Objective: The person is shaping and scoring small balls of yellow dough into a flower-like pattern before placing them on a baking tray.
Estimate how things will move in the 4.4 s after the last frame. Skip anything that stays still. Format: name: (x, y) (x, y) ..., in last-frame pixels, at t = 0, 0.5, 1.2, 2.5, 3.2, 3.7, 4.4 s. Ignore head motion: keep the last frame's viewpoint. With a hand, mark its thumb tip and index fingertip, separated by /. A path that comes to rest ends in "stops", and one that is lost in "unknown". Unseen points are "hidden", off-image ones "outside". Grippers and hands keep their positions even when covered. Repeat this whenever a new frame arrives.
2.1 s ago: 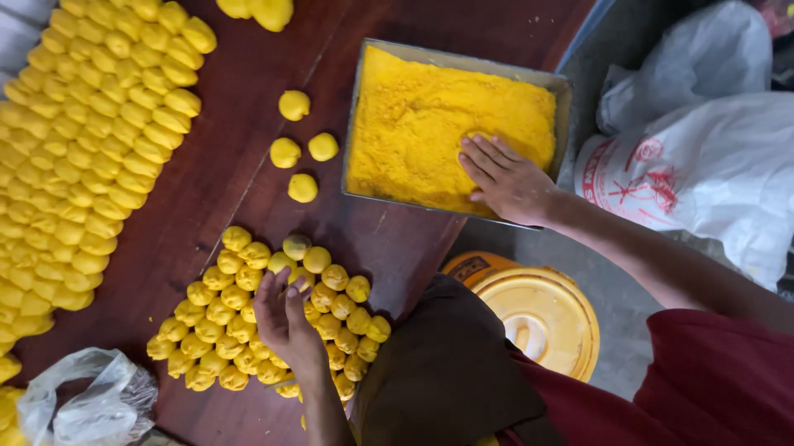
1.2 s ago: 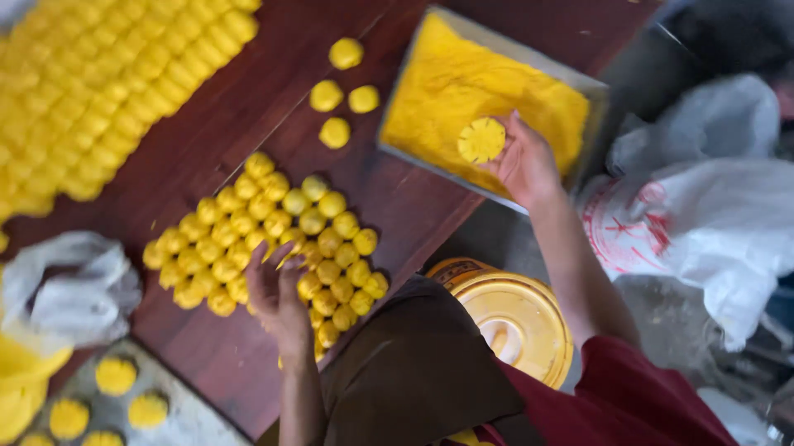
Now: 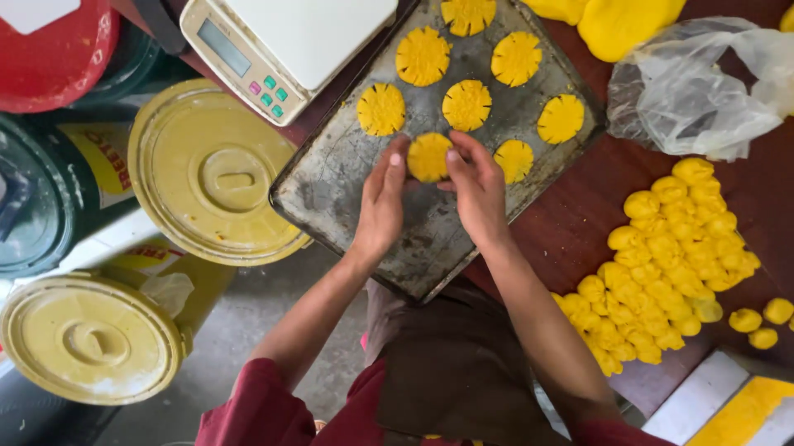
scored yellow dough disc: (429, 157) (420, 152) (396, 141) stops
round yellow dough piece: hidden hidden (560, 312) (552, 269) (541, 267) (554, 274) hidden
left hand: (397, 159)/(408, 142) (388, 170)/(378, 140) (544, 285)/(552, 265) (545, 272)/(561, 257) (543, 267)/(560, 265) (549, 279)/(568, 262) (509, 268)/(521, 255)
right hand: (453, 155)/(450, 138) (448, 159)/(450, 138) (621, 340)/(621, 322) (559, 284)/(571, 272) (537, 277)/(549, 266) (555, 287)/(567, 280) (554, 216)/(606, 190)

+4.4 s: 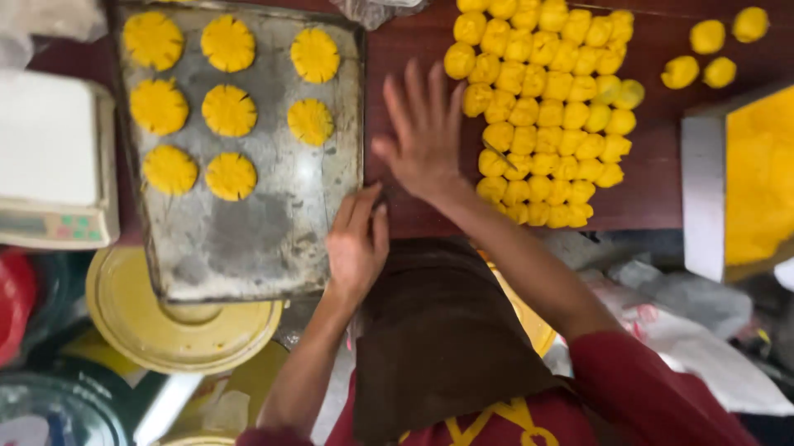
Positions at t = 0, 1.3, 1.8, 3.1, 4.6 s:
round yellow dough piece: hidden (444, 147) (448, 141) (489, 164) (513, 171)
small thin scoring blade: (500, 156) (497, 158) (488, 153) (519, 179) (564, 171)
left hand: (378, 205)/(376, 186) (464, 205)/(466, 162) (482, 189)/(467, 138) (505, 167)/(497, 141) (523, 175)/(528, 140)
right hand: (381, 132)/(402, 75) (505, 158)/(511, 157) (515, 159)/(521, 157) (550, 183)/(559, 180) (595, 185)/(602, 188)

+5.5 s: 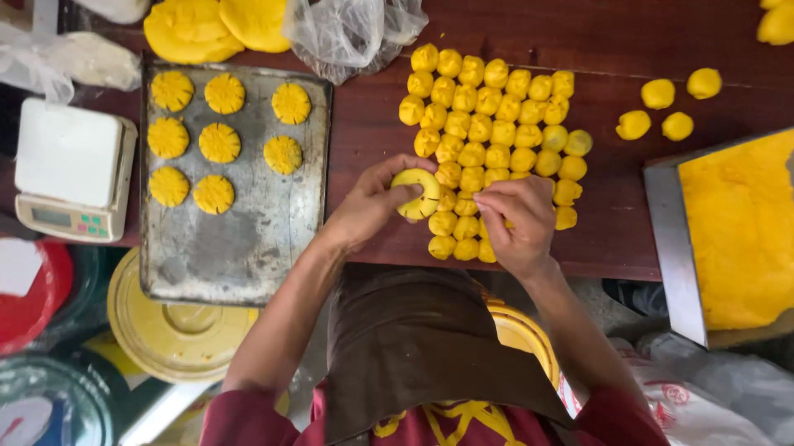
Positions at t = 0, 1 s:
round yellow dough piece: (416, 193) (434, 206)
left hand: (418, 189)/(433, 172) (442, 212)/(453, 176)

